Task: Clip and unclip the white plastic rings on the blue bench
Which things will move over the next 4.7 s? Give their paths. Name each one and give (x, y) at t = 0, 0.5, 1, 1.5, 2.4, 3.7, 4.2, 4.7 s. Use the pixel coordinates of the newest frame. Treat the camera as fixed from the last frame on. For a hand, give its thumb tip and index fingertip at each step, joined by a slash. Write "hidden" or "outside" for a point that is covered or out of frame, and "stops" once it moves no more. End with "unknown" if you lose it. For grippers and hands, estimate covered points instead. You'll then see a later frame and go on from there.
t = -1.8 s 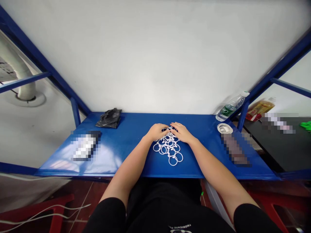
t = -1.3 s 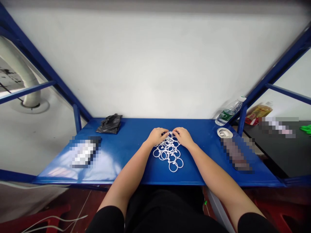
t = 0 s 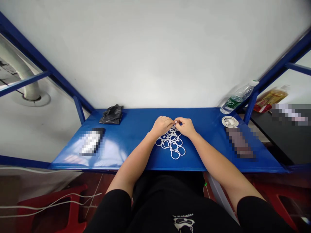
white plastic ring: (174, 123) (175, 123) (181, 114) (176, 114) stops
left hand: (174, 123)/(174, 124) (175, 124)/(175, 125) (169, 122)/(169, 121) (172, 127)/(173, 126) (174, 125)/(174, 123) (172, 125)/(172, 124) (170, 125)/(170, 127) (171, 121)/(172, 116)
right hand: (176, 124)/(173, 123) (178, 123)/(174, 124) (183, 116)/(179, 111) (180, 118)/(179, 117) (176, 119)/(174, 119) (181, 117)/(179, 112) (176, 121)/(174, 119) (174, 122)/(173, 123)

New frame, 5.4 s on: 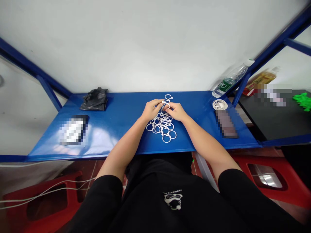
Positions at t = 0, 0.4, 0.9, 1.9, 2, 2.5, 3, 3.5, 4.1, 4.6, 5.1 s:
left hand: (162, 103)/(165, 102) (158, 105)/(161, 107) (160, 102)/(161, 97) (163, 107)/(165, 108) (164, 107)/(165, 108) (164, 108)/(166, 108) (162, 104)/(163, 102) (164, 110)/(164, 104) (166, 112)/(162, 102) (165, 111)/(165, 107) (164, 111)/(164, 109)
right hand: (166, 110)/(163, 110) (163, 112)/(162, 113) (168, 104)/(164, 101) (167, 107)/(163, 106) (168, 107)/(163, 105) (170, 107)/(165, 105) (169, 104)/(165, 99) (169, 109)/(166, 108) (166, 113)/(164, 111) (169, 105)/(167, 104) (167, 110)/(164, 110)

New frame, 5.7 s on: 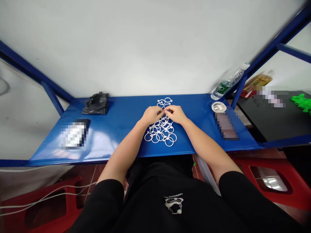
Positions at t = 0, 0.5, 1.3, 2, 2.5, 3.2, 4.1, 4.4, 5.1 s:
white plastic ring: (164, 111) (165, 110) (167, 107) (168, 105) (167, 101) hidden hidden hidden hidden
white plastic ring: hidden hidden hidden hidden hidden (164, 110) (164, 111) (164, 107) (167, 103)
left hand: (163, 112)/(162, 114) (165, 113)/(164, 114) (159, 112)/(159, 110) (157, 116)/(159, 116) (159, 114)/(160, 115) (161, 110)/(162, 109) (163, 113)/(164, 114) (161, 110)/(161, 111) (158, 111)/(159, 110)
right hand: (166, 112)/(163, 112) (169, 111)/(165, 111) (169, 108)/(165, 103) (167, 109)/(165, 105) (168, 109)/(166, 107) (167, 110)/(165, 110) (168, 111)/(165, 114) (168, 109)/(163, 105) (170, 102)/(167, 101)

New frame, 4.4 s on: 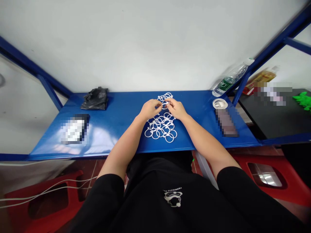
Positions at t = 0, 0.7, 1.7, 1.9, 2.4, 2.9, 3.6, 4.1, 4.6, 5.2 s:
white plastic ring: hidden hidden (162, 108) (161, 107) (163, 106) (164, 106) (163, 105) (164, 106) (163, 105) (166, 99)
right hand: (168, 105)/(163, 102) (170, 98)/(168, 97) (167, 103)/(164, 101) (164, 108)/(160, 106) (165, 106)/(163, 107) (166, 107)/(161, 103) (166, 107)/(160, 104) (168, 106)/(160, 105) (169, 107)/(161, 106) (167, 106)/(162, 103)

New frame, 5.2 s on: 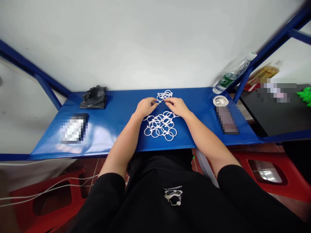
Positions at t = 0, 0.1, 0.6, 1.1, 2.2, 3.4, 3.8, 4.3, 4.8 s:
white plastic ring: (167, 114) (167, 114) (166, 112) (165, 105) (163, 105) (164, 105) (165, 104) (167, 101) (166, 101)
left hand: (157, 104)/(157, 102) (157, 104)/(158, 102) (160, 106)/(159, 99) (162, 106)/(162, 108) (160, 105)/(159, 107) (161, 106)/(159, 108) (162, 105)/(163, 105) (161, 105)/(162, 102) (163, 107)/(165, 108)
right hand: (167, 104)/(162, 101) (166, 107)/(162, 104) (166, 110)/(165, 111) (165, 105)/(162, 103) (167, 106)/(163, 106) (167, 106)/(164, 108) (170, 105)/(166, 107) (173, 102)/(169, 98) (176, 110)/(173, 111)

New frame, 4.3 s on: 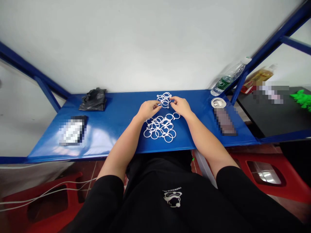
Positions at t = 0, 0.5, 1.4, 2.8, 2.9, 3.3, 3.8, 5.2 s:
white plastic ring: (176, 116) (176, 114) (165, 104) (162, 105) (162, 105) (161, 105) (167, 97) (167, 97)
left hand: (161, 107)/(161, 104) (163, 109)/(164, 110) (163, 106)/(164, 102) (159, 105)/(163, 106) (159, 105)/(163, 106) (157, 104)/(161, 104) (158, 100)/(159, 100) (165, 112)/(168, 111)
right hand: (172, 104)/(168, 99) (176, 112)/(172, 113) (169, 104)/(168, 103) (163, 106)/(161, 106) (163, 107)/(161, 106) (162, 108)/(162, 109) (168, 101)/(168, 99) (168, 109)/(166, 108)

